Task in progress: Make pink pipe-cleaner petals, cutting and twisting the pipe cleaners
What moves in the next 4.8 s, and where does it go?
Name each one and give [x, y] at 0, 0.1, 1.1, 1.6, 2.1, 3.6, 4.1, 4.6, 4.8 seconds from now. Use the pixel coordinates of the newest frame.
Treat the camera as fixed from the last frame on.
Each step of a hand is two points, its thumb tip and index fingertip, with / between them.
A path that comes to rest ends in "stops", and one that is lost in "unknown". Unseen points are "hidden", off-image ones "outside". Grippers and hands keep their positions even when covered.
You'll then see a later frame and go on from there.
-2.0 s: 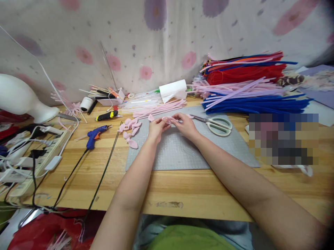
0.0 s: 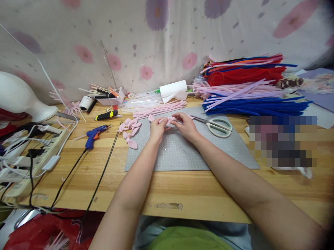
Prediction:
pink pipe-cleaner petal with long stem: [170, 121] [170, 121] [169, 122] [169, 123] [168, 123] [170, 125] [172, 127] stops
left hand: [168, 117]/[168, 119] [168, 117]/[168, 119] [172, 121]/[171, 120] [172, 123]/[171, 121] [172, 123]/[171, 122] [167, 119]/[167, 122] [170, 121]/[171, 123] [173, 122]/[173, 124] [174, 123]/[174, 124]
right hand: [171, 121]/[172, 118] [172, 120]/[172, 119] [173, 121]/[171, 121] [173, 124]/[171, 123] [172, 124]/[171, 124] [171, 124]/[172, 128] [171, 127]/[174, 127] [174, 127]/[177, 128] [174, 127]/[178, 128]

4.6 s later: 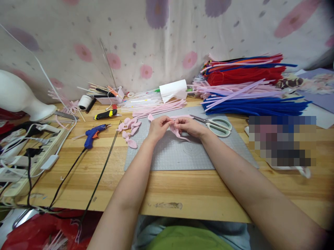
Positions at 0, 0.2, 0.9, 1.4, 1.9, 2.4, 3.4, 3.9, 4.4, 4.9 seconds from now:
pink pipe-cleaner petal with long stem: [174, 127] [174, 127] [169, 124] [169, 119] [173, 117] [175, 114] [177, 116] [173, 122] [175, 123] [177, 124]
pink pipe-cleaner petal: [151, 117] [151, 117] [151, 117] [151, 117] [152, 115] [167, 113] [170, 115] [166, 115] [169, 119] [171, 120]
left hand: [173, 122]/[173, 123] [174, 122]/[173, 124] [171, 121]/[171, 124] [163, 112]/[165, 114] [154, 119]/[148, 114] [174, 118]/[171, 118] [176, 119]/[175, 124] [173, 118]/[172, 120] [174, 121]/[174, 122] [179, 122]/[177, 125]
right hand: [174, 126]/[177, 128] [174, 127]/[177, 128] [167, 125]/[170, 129] [169, 122]/[168, 124] [173, 119]/[172, 121] [174, 116]/[176, 120] [177, 111]/[179, 116] [174, 116]/[179, 120] [174, 116]/[178, 122] [174, 117]/[179, 123]

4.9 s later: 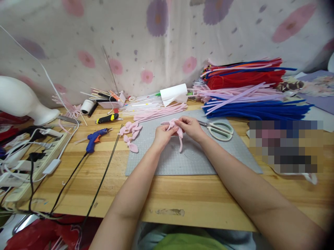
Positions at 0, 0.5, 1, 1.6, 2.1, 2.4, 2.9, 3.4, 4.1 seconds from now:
pink pipe-cleaner petal with long stem: [178, 128] [179, 125] [183, 119] [181, 118] [182, 119] [182, 121] [183, 122] [185, 121] [180, 118]
pink pipe-cleaner petal: [172, 124] [174, 123] [176, 118] [173, 119] [172, 118] [171, 120] [173, 121] [177, 122] [170, 120]
left hand: [181, 126]/[178, 129] [176, 122]/[179, 126] [181, 129]/[183, 129] [183, 127]/[183, 130] [179, 125]/[185, 128] [180, 128]/[183, 132] [181, 130]/[183, 137] [183, 131]/[185, 134] [179, 129]/[182, 129]
right hand: [175, 121]/[180, 127] [177, 118]/[180, 122] [181, 113]/[186, 114] [178, 115]/[182, 115] [181, 110]/[181, 115] [182, 111]/[175, 119] [175, 123]/[171, 124] [174, 122]/[178, 123] [179, 121]/[182, 124]

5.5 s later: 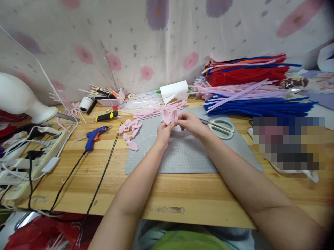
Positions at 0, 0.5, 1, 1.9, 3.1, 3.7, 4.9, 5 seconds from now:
pink pipe-cleaner petal with long stem: [174, 117] [177, 116] [181, 117] [181, 115] [179, 120] [178, 116] stops
pink pipe-cleaner petal: [166, 117] [168, 121] [170, 121] [171, 121] [172, 122] [171, 120] [167, 120] [167, 120]
right hand: [175, 122]/[177, 123] [174, 121]/[177, 123] [176, 116]/[179, 119] [176, 117]/[178, 118] [179, 115]/[182, 120] [177, 119]/[179, 121] stops

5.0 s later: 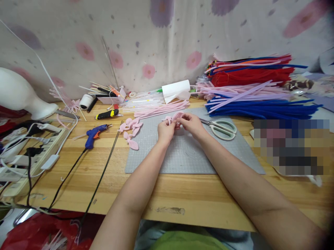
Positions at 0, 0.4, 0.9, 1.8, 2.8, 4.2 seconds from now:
pink pipe-cleaner petal with long stem: [178, 117] [179, 118] [179, 118] [178, 119] [180, 119] [187, 114]
pink pipe-cleaner petal: [169, 119] [169, 119] [171, 119] [170, 118] [173, 117] [178, 115]
left hand: [178, 120]/[178, 123] [178, 120]/[178, 124] [177, 121]/[178, 123] [176, 121]/[177, 125] [181, 122]/[181, 124] [186, 125]/[186, 127]

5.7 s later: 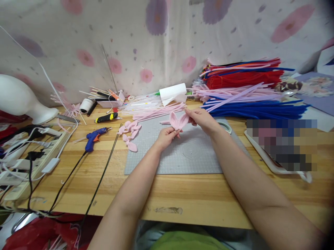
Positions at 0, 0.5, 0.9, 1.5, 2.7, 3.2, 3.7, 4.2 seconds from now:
right hand: [184, 107]/[189, 119] [184, 111]/[189, 118] [188, 116]/[184, 113] [186, 116]/[182, 115] [185, 110]/[183, 112] [183, 113]/[182, 117] [180, 115]/[178, 120] [188, 106]/[180, 119]

